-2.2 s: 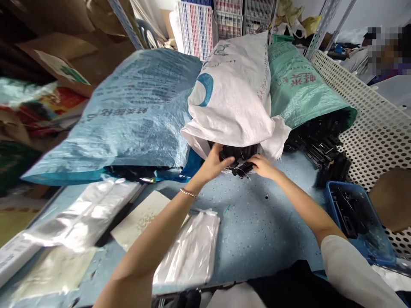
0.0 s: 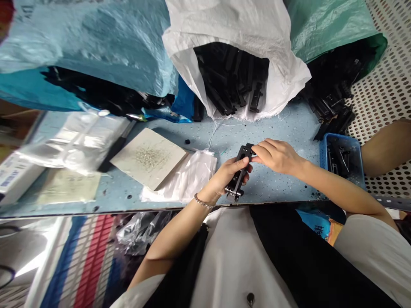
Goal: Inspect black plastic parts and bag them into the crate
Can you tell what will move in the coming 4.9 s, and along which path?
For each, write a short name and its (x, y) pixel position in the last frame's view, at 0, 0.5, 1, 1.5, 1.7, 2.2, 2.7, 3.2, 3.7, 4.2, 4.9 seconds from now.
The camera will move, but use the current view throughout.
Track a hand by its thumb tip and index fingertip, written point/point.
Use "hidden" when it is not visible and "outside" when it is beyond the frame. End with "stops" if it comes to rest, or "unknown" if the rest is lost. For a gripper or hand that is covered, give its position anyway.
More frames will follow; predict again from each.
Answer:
black plastic clamp: (240, 171) (223, 161) (216, 157) (211, 154) (210, 150) (211, 148) (255, 154) (262, 164) stops
black plastic clamp: (256, 97) (256, 97) (256, 97) (256, 97) (256, 97) (256, 97) (255, 92) (234, 130) (235, 145) (234, 148) (252, 162)
left hand: (250, 157)/(252, 161) (240, 142)/(243, 150) (237, 140)/(238, 146) (234, 141)/(234, 145) (234, 141)/(233, 145) (236, 144)/(236, 147) (255, 151)/(256, 151) (237, 126)/(231, 119) (237, 136)/(241, 141) (237, 145)/(237, 140) (234, 119)/(242, 122)
right hand: (251, 154)/(255, 157) (239, 181)/(244, 175) (238, 180)/(243, 180) (236, 178)/(244, 183) (238, 174)/(244, 183) (238, 176)/(243, 180) (252, 102)/(258, 101) (244, 139)/(244, 137) (243, 147)/(250, 145) (243, 123)/(245, 130) (252, 138)/(250, 148)

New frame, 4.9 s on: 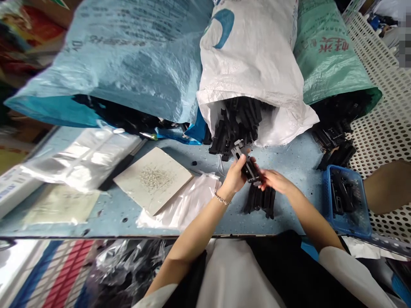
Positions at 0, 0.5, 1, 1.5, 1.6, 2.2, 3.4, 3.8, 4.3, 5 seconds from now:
black plastic clamp: (248, 165) (241, 185) (249, 191) (258, 198) (258, 198) (258, 198) (258, 198) (258, 198) hidden hidden
black plastic clamp: hidden hidden (230, 175) (245, 189) (245, 189) (245, 189) (245, 189) (245, 189) hidden hidden
black plastic clamp: hidden hidden hidden (249, 126) (239, 142) (247, 200) (248, 202) (248, 202) hidden hidden
black plastic clamp: hidden hidden hidden hidden hidden hidden hidden (253, 121) (241, 173) (236, 190)
left hand: (246, 153)/(251, 152) (245, 167)/(246, 169) (232, 170)/(224, 162) (242, 166)/(237, 156) (240, 157)/(233, 150) (255, 189)/(249, 178) (236, 182)/(233, 170) (241, 186)/(241, 176) (252, 170)/(253, 170) (234, 179)/(233, 167)
right hand: (260, 168)/(256, 177) (247, 177)/(251, 180) (238, 180)/(243, 192) (258, 140)/(256, 134) (254, 157)/(253, 146) (259, 168)/(259, 178) (246, 159)/(246, 168) (255, 131)/(256, 129) (261, 183)/(258, 178) (241, 214)/(248, 210)

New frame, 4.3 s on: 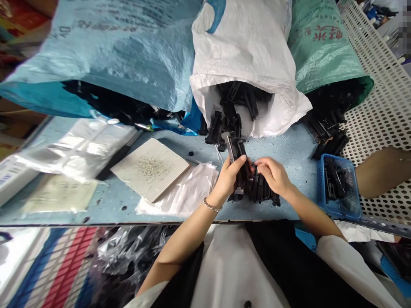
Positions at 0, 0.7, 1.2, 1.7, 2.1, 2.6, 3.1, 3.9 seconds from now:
black plastic clamp: (276, 195) (276, 195) (274, 178) (285, 172) stops
black plastic clamp: hidden hidden (264, 179) (275, 176) stops
black plastic clamp: hidden hidden (256, 177) (265, 180) stops
black plastic clamp: hidden hidden (248, 179) (256, 175) stops
black plastic clamp: hidden hidden (240, 182) (247, 177) stops
black plastic clamp: (236, 158) (232, 175) (231, 182) (226, 186) (217, 181) (205, 174) (205, 206) (216, 208)
small clear plastic bag: hidden hidden hidden hidden (195, 191) (186, 196) (190, 191) (195, 196)
left hand: (247, 154)/(248, 156) (230, 164)/(230, 155) (230, 171)/(232, 169) (217, 192)/(213, 184) (194, 195)/(193, 198) (173, 201)/(184, 198) (182, 204)/(186, 180) (205, 222)/(207, 205)
right hand: (256, 168)/(254, 164) (237, 198)/(245, 196) (272, 183)/(269, 170) (230, 210)/(231, 198) (222, 202)/(219, 197) (210, 189)/(209, 188) (220, 207)/(212, 217) (231, 205)/(223, 222)

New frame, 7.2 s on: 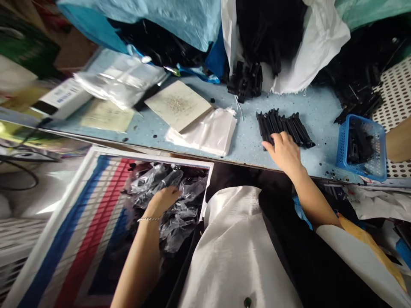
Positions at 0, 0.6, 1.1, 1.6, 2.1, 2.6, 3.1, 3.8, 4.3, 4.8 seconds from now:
black plastic clamp: (275, 123) (275, 123) (275, 123) (275, 123) (274, 123) (260, 142) (234, 141) (232, 144) (225, 123) hidden
black plastic clamp: (264, 128) (253, 127) (230, 141) (227, 115) (132, 198) hidden hidden hidden hidden hidden
small clear plastic bag: hidden (219, 130) (216, 123) (225, 112) (117, 203) hidden hidden hidden hidden hidden
small clear plastic bag: hidden hidden hidden hidden hidden (218, 128) (218, 127) (216, 125) (222, 117) hidden
right hand: (262, 147)/(264, 145) (254, 139)/(254, 140) (241, 143)/(234, 150) (229, 138)/(232, 136) (269, 116)/(269, 111) (261, 148)/(260, 146) (237, 137)/(237, 146) (236, 148)/(229, 151) (232, 143)/(228, 141) (293, 140)/(295, 133)

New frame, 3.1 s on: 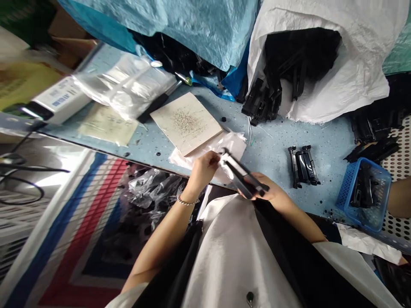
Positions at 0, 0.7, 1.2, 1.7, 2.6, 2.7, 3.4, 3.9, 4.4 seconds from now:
black plastic clamp: (311, 165) (311, 165) (311, 165) (311, 165) (311, 165) (311, 165) (311, 165) (311, 165) (298, 155)
black plastic clamp: (302, 166) (302, 166) (302, 166) (299, 164) (237, 137) (239, 139) (239, 175) (225, 162) hidden
black plastic clamp: (241, 175) (238, 172) (235, 159) hidden hidden hidden hidden hidden hidden
left hand: (218, 161)/(219, 160) (213, 161)/(218, 151) (239, 196)/(250, 183) (169, 208)/(157, 217) (219, 158)/(209, 158) (218, 158)/(208, 158) (208, 158)/(218, 147) (231, 197)/(240, 181) (171, 193)/(169, 198)
right hand: (246, 177)/(243, 181) (242, 178)/(235, 182) (240, 183)/(235, 177) (300, 177)/(303, 168) (238, 155)/(237, 152) (240, 155)/(239, 152) (246, 182)/(240, 189) (234, 184)/(231, 177) (299, 162)/(297, 155)

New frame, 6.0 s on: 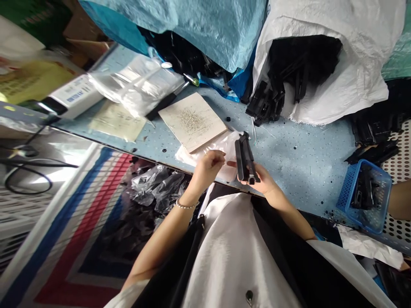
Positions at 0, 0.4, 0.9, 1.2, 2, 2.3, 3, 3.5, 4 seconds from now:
black plastic clamp: (245, 159) (240, 171) (238, 162) hidden hidden hidden hidden hidden hidden
black plastic clamp: hidden hidden hidden hidden (277, 147) (283, 161) (279, 151) (293, 168) (293, 168)
black plastic clamp: hidden hidden hidden hidden (291, 98) (291, 98) (291, 98) (292, 111) (292, 153)
small clear plastic bag: (228, 157) (230, 154) (237, 153) hidden hidden hidden hidden hidden hidden
left hand: (221, 162)/(224, 162) (220, 159)/(230, 149) (244, 191)/(253, 178) unknown
right hand: (244, 166)/(238, 165) (242, 180)/(232, 180) (242, 182)/(239, 175) (264, 149)/(260, 144) (270, 164)/(276, 152) (299, 163)/(295, 155) (280, 168)/(276, 177) (288, 117)/(282, 129) (294, 133)/(288, 142)

